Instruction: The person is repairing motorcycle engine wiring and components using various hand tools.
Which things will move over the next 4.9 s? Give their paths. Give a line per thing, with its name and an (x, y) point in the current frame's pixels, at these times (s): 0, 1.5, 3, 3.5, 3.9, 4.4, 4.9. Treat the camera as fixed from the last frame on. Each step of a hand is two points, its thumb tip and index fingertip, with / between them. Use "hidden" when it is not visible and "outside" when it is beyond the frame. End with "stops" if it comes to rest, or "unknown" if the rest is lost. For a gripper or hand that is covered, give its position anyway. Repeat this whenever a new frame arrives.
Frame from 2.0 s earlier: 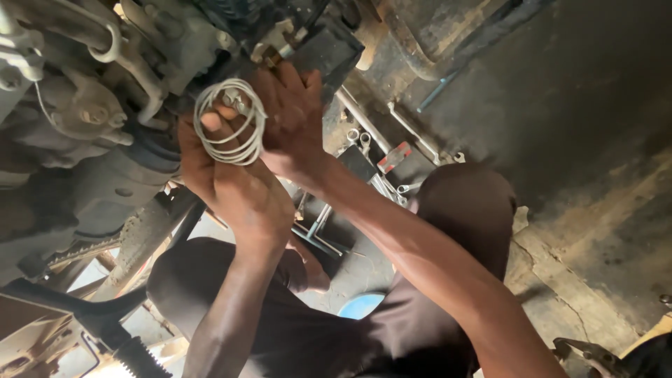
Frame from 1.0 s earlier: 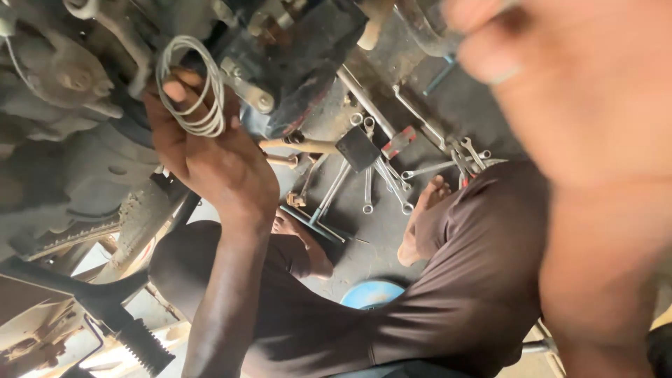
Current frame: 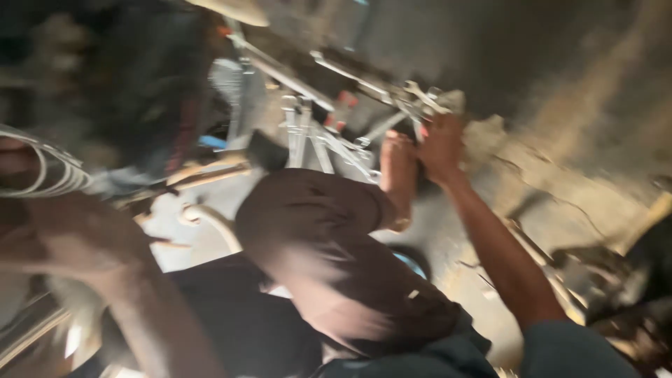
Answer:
coiled steel cable: (37, 164) outside outside outside outside outside outside
red-handled pliers: (416, 122) (118, 167) (114, 164) (189, 174) (94, 174) (98, 156) (119, 152)
left hand: (60, 174)/(62, 177) outside outside outside outside outside outside
right hand: (411, 140)/(434, 118) (132, 197)/(116, 164) (133, 194)/(71, 149) (189, 203)/(216, 201) (102, 204)/(120, 199) (98, 205)/(124, 181) (142, 173)/(106, 138)

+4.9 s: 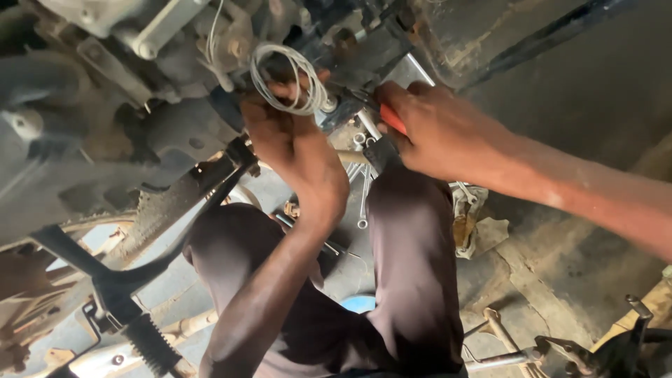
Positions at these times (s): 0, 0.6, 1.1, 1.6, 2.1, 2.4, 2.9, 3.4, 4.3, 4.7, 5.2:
coiled steel cable: (287, 79) (287, 71) (284, 70) (275, 65) (286, 64) (283, 68) (277, 58) (279, 60) (283, 64) (287, 73) (247, 102)
red-handled pliers: (378, 107) (412, 84) (379, 94) (370, 92) (486, 146) (401, 124) (367, 93) (374, 91) (404, 105) (445, 143) (360, 97)
left hand: (298, 87)/(289, 92) (309, 83)/(298, 76) (306, 81)/(293, 70) (294, 78)/(288, 78) (298, 76)/(298, 84) (302, 82)/(290, 87) (295, 73)/(285, 80) (294, 71)/(288, 82) (298, 74)/(291, 83) (294, 88)/(286, 91) (245, 100)/(284, 96)
right hand: (398, 126)/(383, 95) (430, 129)/(416, 90) (376, 114)/(378, 110) (369, 120)/(382, 113) (473, 166)/(485, 147) (413, 139)/(402, 140) (367, 113)/(357, 95) (372, 126)/(351, 90) (415, 124)/(395, 72) (437, 165)/(445, 137) (361, 126)/(349, 110)

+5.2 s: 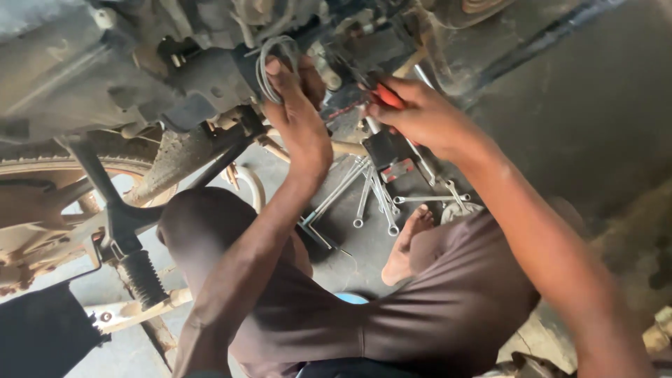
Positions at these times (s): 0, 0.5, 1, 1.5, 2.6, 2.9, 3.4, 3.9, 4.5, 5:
coiled steel cable: (277, 69) (278, 54) (269, 63) (265, 66) (282, 62) (278, 77) (306, 93) (282, 68) (285, 69) (301, 80)
red-handled pliers: (374, 88) (368, 92) (369, 81) (362, 78) (374, 84) (377, 85) (389, 100) (346, 104) (349, 107) (362, 104)
left hand: (276, 66)/(308, 72) (277, 49)/(308, 54) (269, 69)/(293, 53) (265, 77)/(290, 57) (270, 66)/(303, 57) (269, 77)/(312, 73) (306, 82)/(322, 79) (275, 71)/(302, 63) (276, 70)/(301, 64) (291, 82)/(315, 73)
right hand: (370, 114)/(363, 99) (371, 116)/(369, 89) (371, 103)/(369, 69) (368, 104)/(361, 65) (377, 113)/(386, 60) (372, 111)/(386, 65) (391, 116)/(392, 103) (358, 109)/(332, 113) (350, 121)/(344, 137) (365, 116)/(368, 131)

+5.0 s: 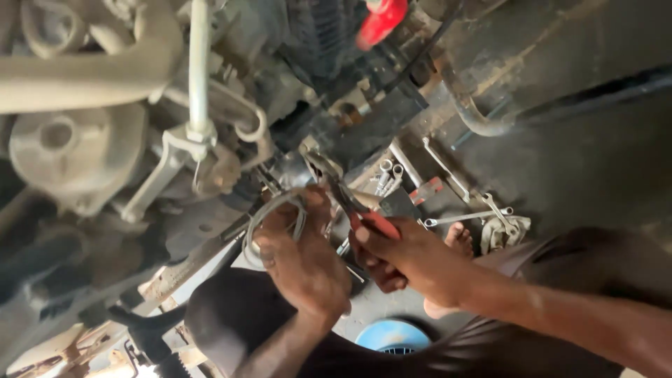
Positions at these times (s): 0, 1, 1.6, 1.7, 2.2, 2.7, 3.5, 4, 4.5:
coiled steel cable: (274, 228) (275, 229) (255, 247) (258, 245) (253, 233) (258, 240) (266, 228) (289, 246) (311, 263)
red-handled pliers: (355, 211) (359, 217) (355, 202) (368, 200) (384, 193) (360, 232) (375, 182) (409, 268) (356, 201)
left hand: (261, 244)/(291, 203) (285, 228)/(278, 180) (264, 255)/(250, 201) (267, 252)/(255, 201) (268, 234)/(247, 196) (286, 230)/(248, 204) (282, 242)/(229, 226) (329, 199)/(283, 173) (314, 283)/(301, 268)
right hand: (361, 230)/(368, 244) (358, 241)/(350, 210) (360, 222)/(366, 197) (359, 221)/(371, 208) (371, 220)/(385, 195) (359, 256)/(362, 203) (378, 227)/(359, 188) (407, 296)/(406, 253) (375, 212)/(374, 185)

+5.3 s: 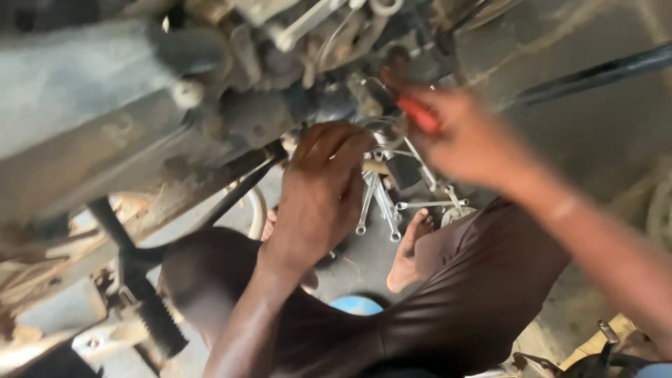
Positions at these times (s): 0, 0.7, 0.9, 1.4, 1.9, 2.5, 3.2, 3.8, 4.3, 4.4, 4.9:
coiled steel cable: (378, 136) (381, 131) (377, 126) (381, 124) (378, 127) (377, 125) (375, 131) (360, 141) (375, 137) (374, 124) (382, 136)
red-handled pliers: (405, 101) (396, 105) (436, 55) (449, 32) (380, 92) (419, 65) (378, 111) (394, 87) (437, 37) (381, 81) (386, 89)
left hand: (351, 165)/(369, 137) (351, 153)/(366, 132) (350, 148)/(362, 131) (357, 158)/(370, 132) (356, 157)/(367, 134) (351, 147)/(361, 132) (348, 153)/(361, 135) (342, 164)/(353, 153) (352, 172)/(365, 151) (357, 166)/(373, 141) (373, 175)/(384, 144)
right hand: (422, 118)/(408, 73) (416, 137)/(400, 97) (441, 100)/(423, 63) (443, 77)/(429, 48) (404, 129)/(379, 62) (422, 101)/(399, 56) (384, 128)/(358, 70) (416, 115)/(390, 85) (447, 68)/(427, 37) (396, 107)/(369, 50) (401, 114)/(371, 65)

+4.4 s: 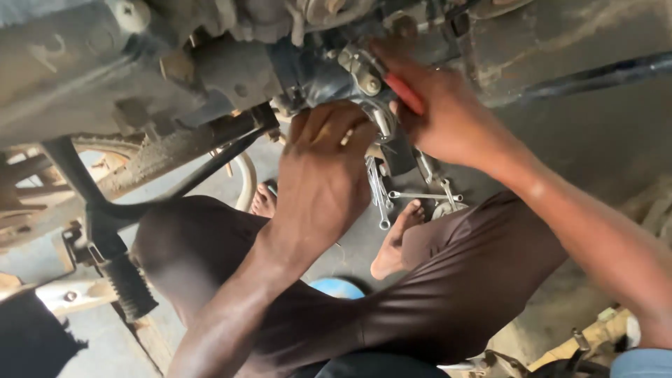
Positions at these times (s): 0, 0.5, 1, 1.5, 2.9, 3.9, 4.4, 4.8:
coiled steel cable: (372, 116) (378, 129) (374, 121) (362, 121) (347, 113) (375, 114) (396, 69) (383, 113)
red-handled pliers: (386, 77) (391, 85) (405, 82) (440, 115) (417, 102) (542, 123) hidden hidden
left hand: (351, 157)/(369, 133) (365, 168)/(380, 137) (369, 163)/(389, 130) (370, 120)/(354, 110) (373, 122)/(331, 77) (354, 109)/(354, 101) (407, 65)/(392, 32) (398, 127)/(379, 117)
right hand: (398, 105)/(378, 43) (403, 113)/(378, 59) (411, 111)/(388, 48) (434, 142)/(442, 87) (428, 128)/(403, 76) (536, 152)/(563, 93) (490, 243)/(503, 238) (518, 213)/(515, 206)

